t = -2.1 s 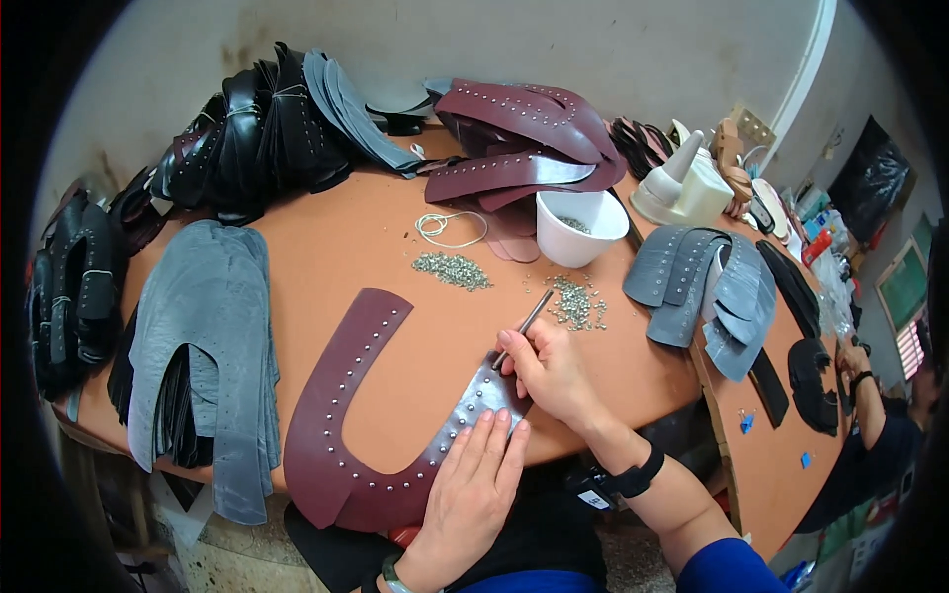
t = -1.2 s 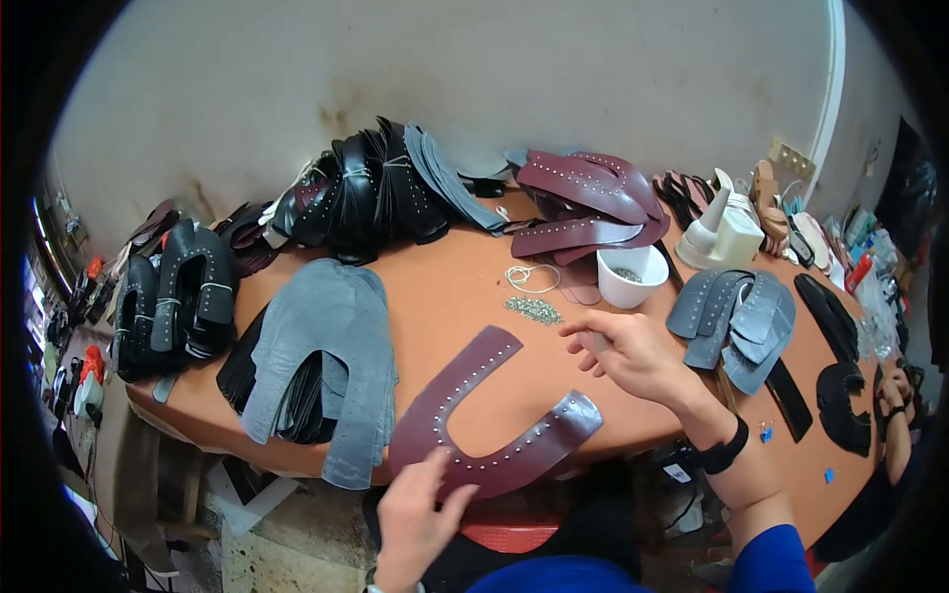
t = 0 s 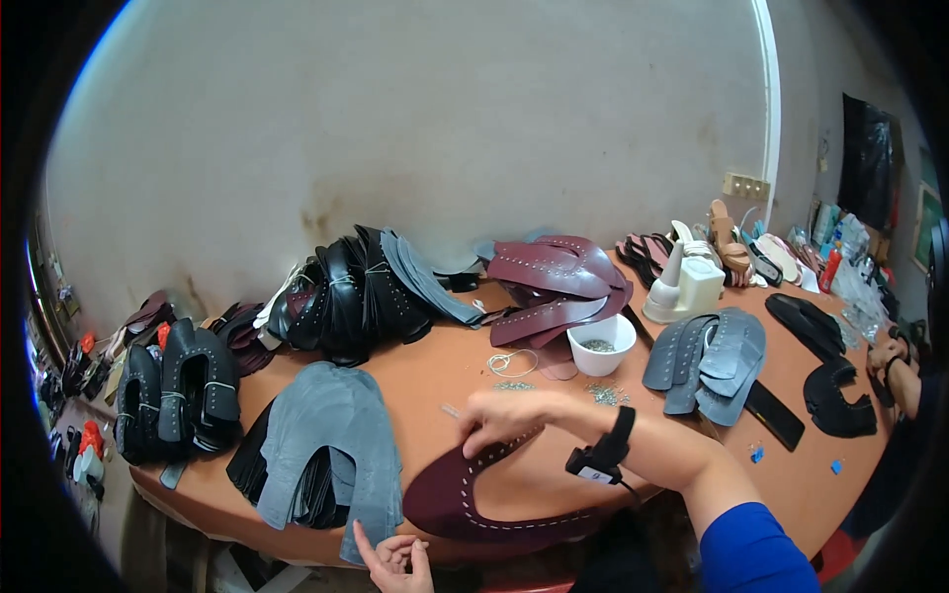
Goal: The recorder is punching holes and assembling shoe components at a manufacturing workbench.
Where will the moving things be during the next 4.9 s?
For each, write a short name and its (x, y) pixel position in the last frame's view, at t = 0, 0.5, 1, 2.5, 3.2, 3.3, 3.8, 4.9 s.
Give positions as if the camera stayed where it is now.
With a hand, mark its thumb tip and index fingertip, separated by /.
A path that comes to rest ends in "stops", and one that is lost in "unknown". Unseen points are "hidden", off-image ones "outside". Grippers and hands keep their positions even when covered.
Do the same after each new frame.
burgundy leather shoe upper with silver studs: (452, 501) (549, 273) (562, 270) stops
metal stud-setting rod: (457, 415) (636, 290) (544, 417) (751, 428) (737, 386) (733, 375) (711, 324) (673, 412)
burgundy leather shoe upper with gray backing: (685, 348) (685, 348) (685, 348) (685, 348) (685, 348) (716, 338) (670, 349) (457, 420)
left hand: (420, 543)/(358, 519) (440, 530)/(423, 511) (471, 505)/(482, 481) (450, 495)/(416, 466) (459, 497)/(421, 467) (463, 498)/(425, 467) (472, 504)/(434, 468) (407, 476)/(429, 459)
right hand: (471, 455)/(465, 448) (608, 281)/(604, 288) (529, 455)/(523, 452) (729, 452)/(735, 450) (748, 346)/(763, 355) (730, 346)/(750, 352) (670, 337)/(677, 330) (683, 374)/(661, 389)

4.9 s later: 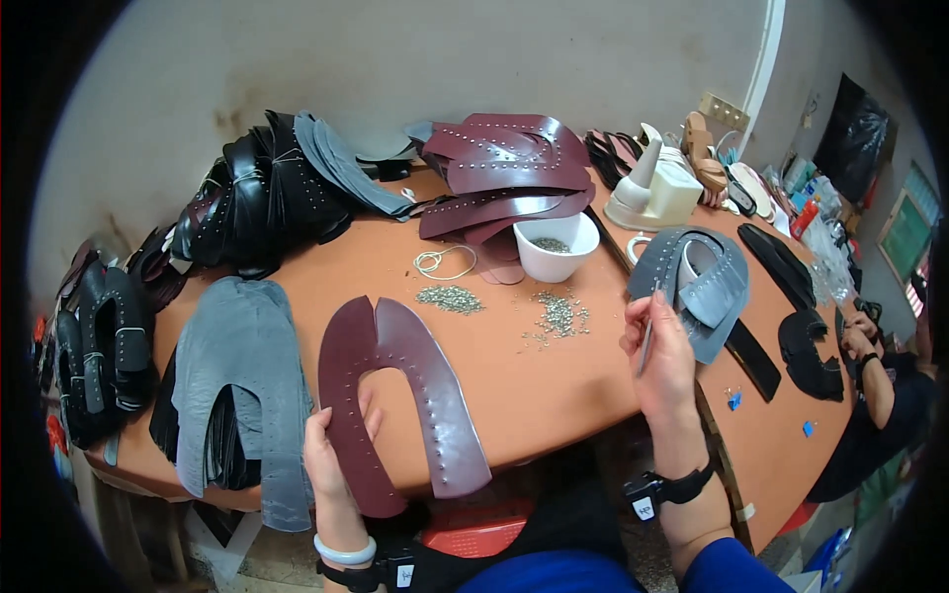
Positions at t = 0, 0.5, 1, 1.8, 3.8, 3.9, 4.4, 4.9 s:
metal stud-setting rod: (647, 338) (587, 341) (566, 324) (599, 335) (525, 366) (525, 364) (514, 364) (512, 379)
burgundy leather shoe upper with gray backing: (383, 332) (338, 343) (353, 338) (362, 336) stops
left hand: (323, 411)/(348, 386) (335, 423)/(329, 391) (520, 463)/(486, 401) (499, 480)/(485, 437) (507, 470)/(485, 446) stops
right hand: (661, 292)/(633, 308) (580, 333)/(579, 338) (560, 312)/(550, 309) (588, 329)/(580, 341) (512, 369)/(515, 371) (510, 366)/(513, 368) (501, 365)/(502, 369) (506, 390)/(490, 383)

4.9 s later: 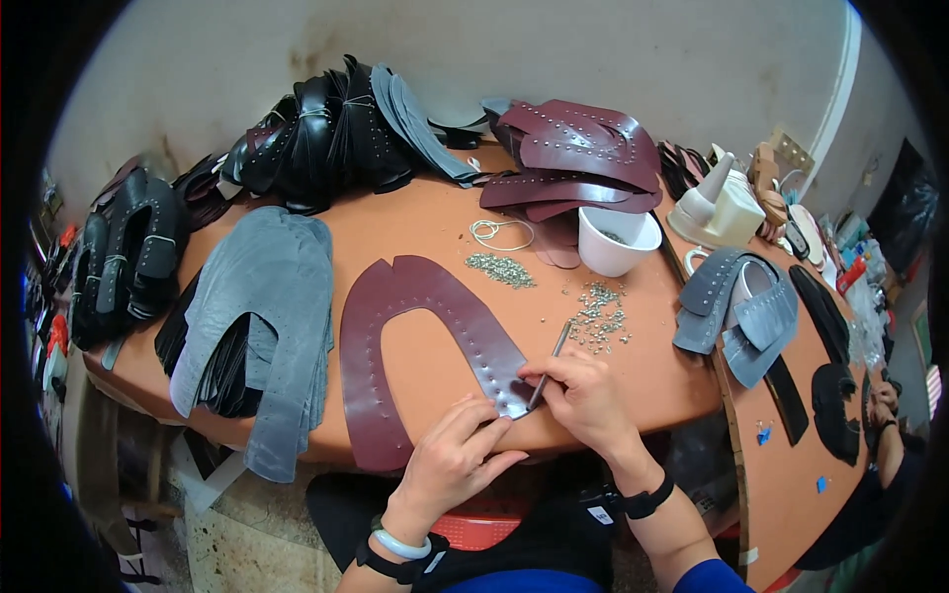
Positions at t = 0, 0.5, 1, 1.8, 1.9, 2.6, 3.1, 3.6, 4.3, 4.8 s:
metal stud-setting rod: (550, 365) (587, 358) (609, 339) (569, 369) (545, 378) (591, 348) (592, 340) (573, 368) (763, 445) (761, 442)
left hand: (522, 457)/(507, 424) (521, 457)/(508, 424) (519, 456)/(507, 427) (520, 455)/(511, 426) (522, 456)/(513, 424) (521, 457)/(512, 425) (522, 456)/(512, 424) (522, 457)/(513, 426) (507, 454)/(502, 429) (539, 451)/(534, 431)
right hand: (541, 375)/(527, 364) (580, 365)/(569, 360) (602, 330)/(584, 338) (554, 363)/(545, 379) (532, 373)/(528, 379) (582, 339)/(565, 358) (579, 333)/(574, 344) (559, 360)/(546, 379) (749, 438)/(747, 430) (745, 412)/(751, 400)

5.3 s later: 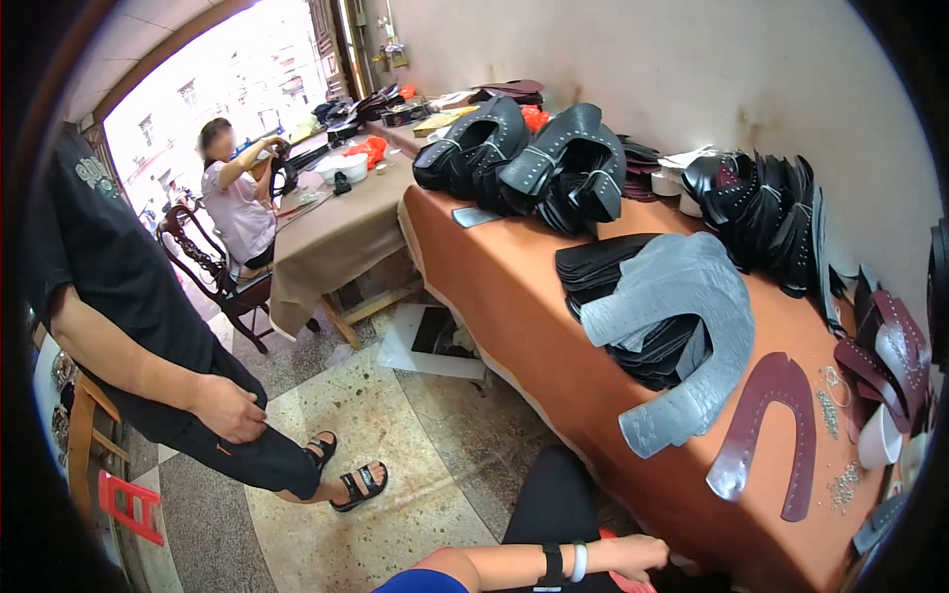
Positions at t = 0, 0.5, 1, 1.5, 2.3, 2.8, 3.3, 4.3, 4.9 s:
metal stud-setting rod: hidden hidden (844, 516) (840, 523) (801, 418) (713, 355) (679, 321) (796, 502) (758, 482)
burgundy leather shoe upper with gray backing: (778, 378) (778, 378) (778, 378) (778, 378) (778, 378) (778, 378) (778, 378) (773, 378) (743, 350)
stack of gray and black shoe uppers: (675, 308) (675, 308) (675, 308) (675, 308) (675, 308) (662, 293) (643, 270) (641, 278) (641, 278)
red plastic stool: (629, 578) (618, 568) hidden hidden (596, 513) stops
left hand: (650, 573)/(654, 569) (603, 565)/(603, 543) (606, 526)/(602, 524) (588, 487)/(585, 487) (526, 381)/(526, 363) (594, 369)/(591, 322) (558, 333)/(552, 290) (703, 496)/(700, 501) (615, 426)/(600, 451)

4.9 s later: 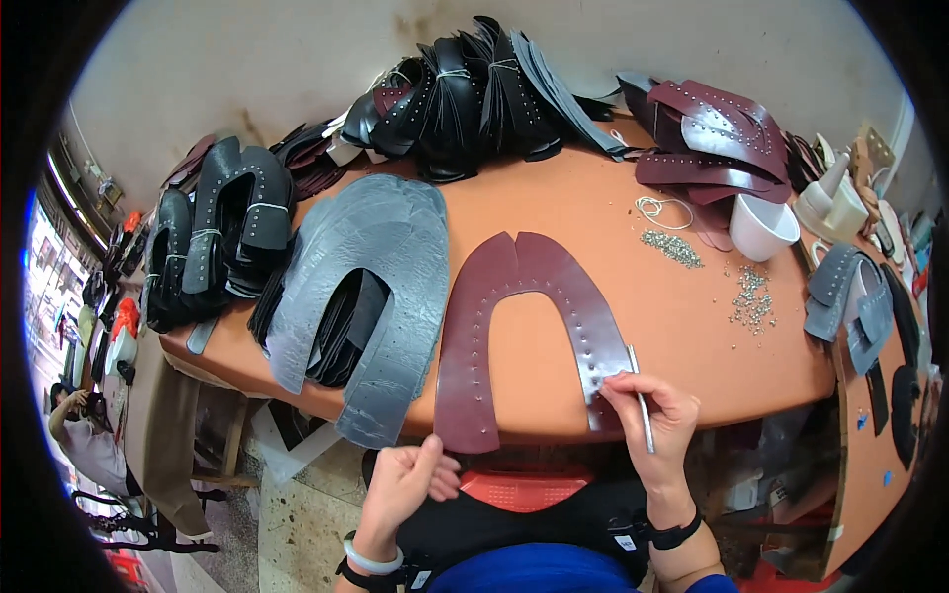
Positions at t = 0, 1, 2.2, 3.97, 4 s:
metal stud-setting rod: (641, 397) (565, 486) (749, 398) (701, 305) (699, 320)
left hand: (441, 443)/(453, 467) (480, 470)/(497, 469) (490, 467)/(495, 458) (476, 440)/(467, 383) (473, 435)/(470, 384)
right hand: (610, 387)/(617, 383) (537, 494)/(524, 467) (715, 372)/(705, 359) (681, 329)/(679, 323) (675, 346)/(676, 339)

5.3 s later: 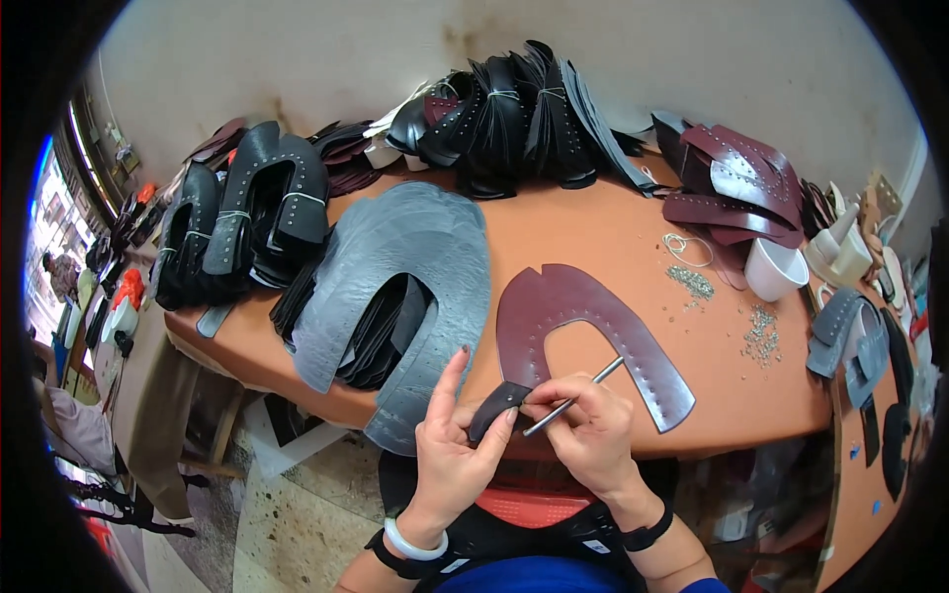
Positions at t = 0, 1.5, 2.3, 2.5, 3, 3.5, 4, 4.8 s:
metal stud-setting rod: (572, 396) (650, 397) (611, 438) (609, 440) (598, 451) (599, 445) (609, 446) (618, 447)
burgundy leather shoe upper with gray backing: (552, 298) (570, 271) stops
left hand: (509, 414)/(452, 350) (484, 419)/(508, 363) (526, 459)/(548, 454) (534, 462)/(549, 459) (534, 470)/(543, 448) (544, 462)/(552, 465) (567, 471)/(571, 465) (564, 471)/(565, 454)
right hand: (539, 408)/(539, 391) (627, 406)/(628, 384) (611, 433)/(582, 435) (608, 434)/(578, 440) (576, 446)/(561, 444) (604, 434)/(570, 444) (620, 428)/(593, 443) (639, 428)/(598, 447)

